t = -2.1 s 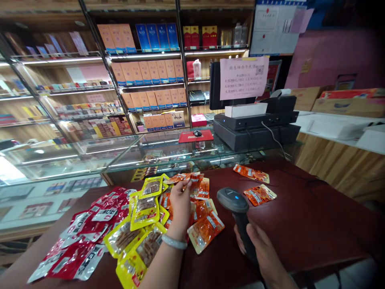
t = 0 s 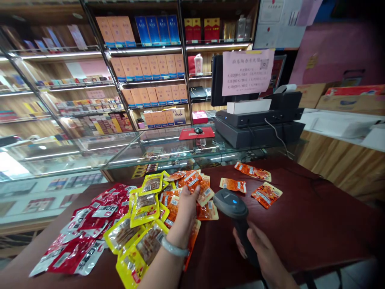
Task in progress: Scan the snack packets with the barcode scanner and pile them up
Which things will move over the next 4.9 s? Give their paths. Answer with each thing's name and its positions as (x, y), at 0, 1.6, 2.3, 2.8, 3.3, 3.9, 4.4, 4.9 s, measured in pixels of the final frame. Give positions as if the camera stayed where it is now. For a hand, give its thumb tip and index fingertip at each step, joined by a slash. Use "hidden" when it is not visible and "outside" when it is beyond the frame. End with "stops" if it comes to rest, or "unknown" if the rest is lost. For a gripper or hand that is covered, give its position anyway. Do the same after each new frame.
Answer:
black handheld barcode scanner: (238, 217) (254, 212) (228, 213) (246, 205) (252, 212) (240, 226) (259, 224) (260, 230)
orange snack packet: hidden (198, 187) (204, 182) (221, 184) (246, 186) stops
orange snack packet: (208, 211) (208, 211) (208, 211) (208, 211) (208, 211) (213, 198) (228, 196) (258, 195)
left hand: (202, 184)/(198, 184) (229, 191)/(228, 182) (208, 189)/(197, 181) (217, 192)/(211, 189) unknown
right hand: (247, 227)/(237, 237) (261, 222)/(253, 232) (235, 222)/(227, 217) (252, 214)/(248, 223) (259, 220)/(254, 225) (249, 237)/(239, 225) (267, 234)/(255, 227) (268, 245)/(259, 233)

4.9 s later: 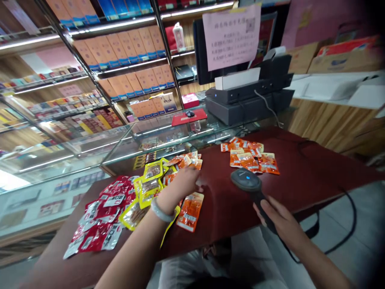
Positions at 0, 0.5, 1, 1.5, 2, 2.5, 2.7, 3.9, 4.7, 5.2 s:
black handheld barcode scanner: (253, 191) (241, 202) (255, 200) (252, 193) (254, 190) (232, 190) (232, 190) (263, 188) (223, 200) (232, 183)
orange snack packet: (190, 211) (196, 211) (218, 175) (233, 164) (238, 158) (238, 158) (238, 158) hidden hidden hidden
orange snack packet: hidden (195, 168) (195, 168) (195, 168) (195, 168) (206, 172) (209, 175) (242, 161) hidden hidden
orange snack packet: hidden hidden (176, 189) (176, 189) (176, 189) (176, 189) (176, 189) (176, 189) (180, 195) (210, 177)
left hand: (202, 191)/(204, 177) (195, 199)/(194, 187) (212, 172)/(209, 173) (229, 162)/(231, 163) (226, 165)/(223, 158) (207, 180)/(201, 168) (209, 184)/(205, 174) (242, 171)/(237, 155) (187, 189)/(179, 182) (211, 178)/(207, 163)
right hand: (259, 200)/(253, 194) (249, 211)/(241, 201) (265, 210)/(254, 200) (262, 201)/(251, 191) (263, 197)/(253, 194) (239, 197)/(232, 191) (238, 197)/(231, 191) (267, 199)/(261, 200) (233, 207)/(227, 201) (238, 191)/(231, 185)

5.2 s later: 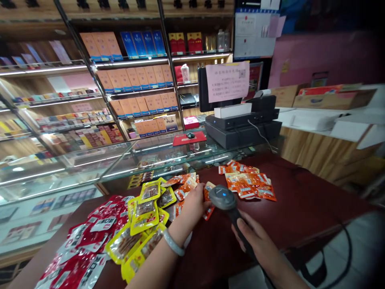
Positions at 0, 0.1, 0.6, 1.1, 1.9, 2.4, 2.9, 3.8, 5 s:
black handheld barcode scanner: (230, 209) (235, 207) (263, 201) (238, 213) (255, 208) (258, 210) (261, 210) (239, 213) (240, 216)
orange snack packet: (208, 201) (213, 198) (240, 179) hidden hidden hidden hidden hidden hidden
orange snack packet: (180, 209) (180, 209) (180, 209) (190, 201) (231, 196) (235, 191) (240, 179) hidden hidden
orange snack packet: hidden hidden hidden hidden (193, 202) (193, 202) (193, 202) (213, 200) (239, 189)
left hand: (209, 202)/(206, 186) (215, 200)/(213, 187) (241, 186)/(230, 169) (187, 213)/(182, 201) (224, 189)/(222, 189) (235, 189)/(219, 181) (246, 179)/(233, 174) (211, 209)/(206, 201) (182, 192)/(178, 184)
right hand: (236, 217)/(229, 211) (242, 215)/(234, 209) (268, 210)/(261, 209) (244, 221)/(238, 216) (265, 217)/(256, 211) (264, 219)/(256, 215) (268, 220)/(262, 220) (249, 222)/(240, 217) (249, 225)/(241, 221)

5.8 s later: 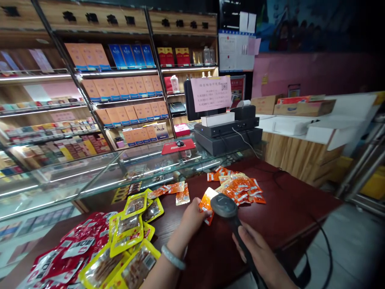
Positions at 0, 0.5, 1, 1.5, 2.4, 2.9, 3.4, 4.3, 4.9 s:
black handheld barcode scanner: (232, 218) (244, 219) (205, 209) (197, 214) (232, 213) (233, 214) (227, 216) (232, 204) (236, 205)
orange snack packet: (208, 204) (226, 190) hidden hidden hidden hidden hidden hidden hidden
orange snack packet: (158, 192) (158, 192) (163, 191) (164, 196) (214, 185) hidden hidden hidden hidden
orange snack packet: (176, 188) (176, 188) (176, 188) (176, 188) (176, 188) (176, 188) (181, 188) (216, 185) hidden
orange snack packet: (182, 196) (182, 196) (182, 196) (182, 196) (182, 196) (182, 196) (182, 196) (182, 196) (199, 191)
left hand: (209, 212)/(203, 207) (220, 189)/(213, 182) (162, 193)/(159, 187) (166, 192)/(164, 194) (211, 177)/(212, 180) (191, 183)/(192, 180) (181, 196)/(175, 188) (217, 193)/(212, 187) (194, 194)/(193, 186)
right hand: (239, 225)/(231, 222) (249, 227)/(244, 226) (210, 215)/(206, 218) (202, 219)/(198, 220) (239, 219)/(232, 218) (239, 220)/(234, 220) (234, 224)/(229, 222) (239, 210)/(236, 218) (242, 211)/(238, 218)

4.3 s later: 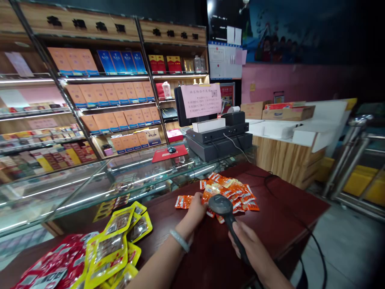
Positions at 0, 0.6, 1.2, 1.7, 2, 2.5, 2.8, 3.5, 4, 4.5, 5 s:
black handheld barcode scanner: (226, 215) (230, 217) (225, 220) (235, 215) (240, 215) (192, 228) (150, 234) (165, 214) (188, 237) (193, 234) (206, 223)
orange snack packet: (184, 201) (192, 202) (199, 205) (218, 186) (221, 188) hidden hidden hidden hidden hidden hidden
yellow snack packet: (119, 222) (119, 222) (119, 222) (119, 222) (119, 222) (119, 222) (119, 225) (130, 207) (158, 214) (177, 206) (185, 195)
left hand: (210, 202)/(206, 196) (187, 205)/(186, 195) (197, 208)/(191, 202) (216, 194)/(212, 189) (222, 193)/(218, 184) (154, 237)/(153, 221) (117, 228)/(102, 235) (125, 221)/(122, 212) (154, 223)/(154, 216) (178, 210)/(177, 206) unknown
right hand: (233, 222)/(230, 231) (236, 223)/(233, 231) (232, 226)/(226, 229) (241, 221)/(236, 227) (245, 221)/(238, 224) (197, 235)/(198, 248) (152, 236)/(157, 249) (167, 217)/(171, 224) (193, 246)/(188, 244) (199, 241)/(195, 245) (209, 230)/(213, 240)

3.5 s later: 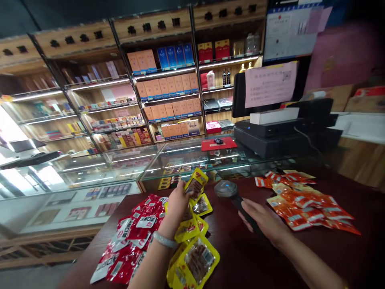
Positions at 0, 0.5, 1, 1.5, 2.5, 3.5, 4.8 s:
black handheld barcode scanner: (235, 198) (265, 227) (271, 227) (282, 220) (262, 226) (295, 227) (283, 249)
yellow snack packet: (196, 184) (224, 196) (240, 194) (248, 184) stops
yellow snack packet: (188, 225) (188, 225) (188, 225) (188, 225) (208, 217) (258, 194) (258, 194)
yellow snack packet: (196, 263) (196, 263) (196, 263) (196, 263) (196, 263) (196, 263) (234, 235)
left hand: (191, 194)/(188, 186) (222, 203)/(217, 197) (241, 198)/(238, 194) unknown
right hand: (241, 201)/(240, 209) (278, 239)/(262, 234) (284, 237)/(271, 238) (291, 230)/(291, 241) (273, 233)/(271, 246) (308, 236)/(308, 254) (302, 262)/(287, 255)

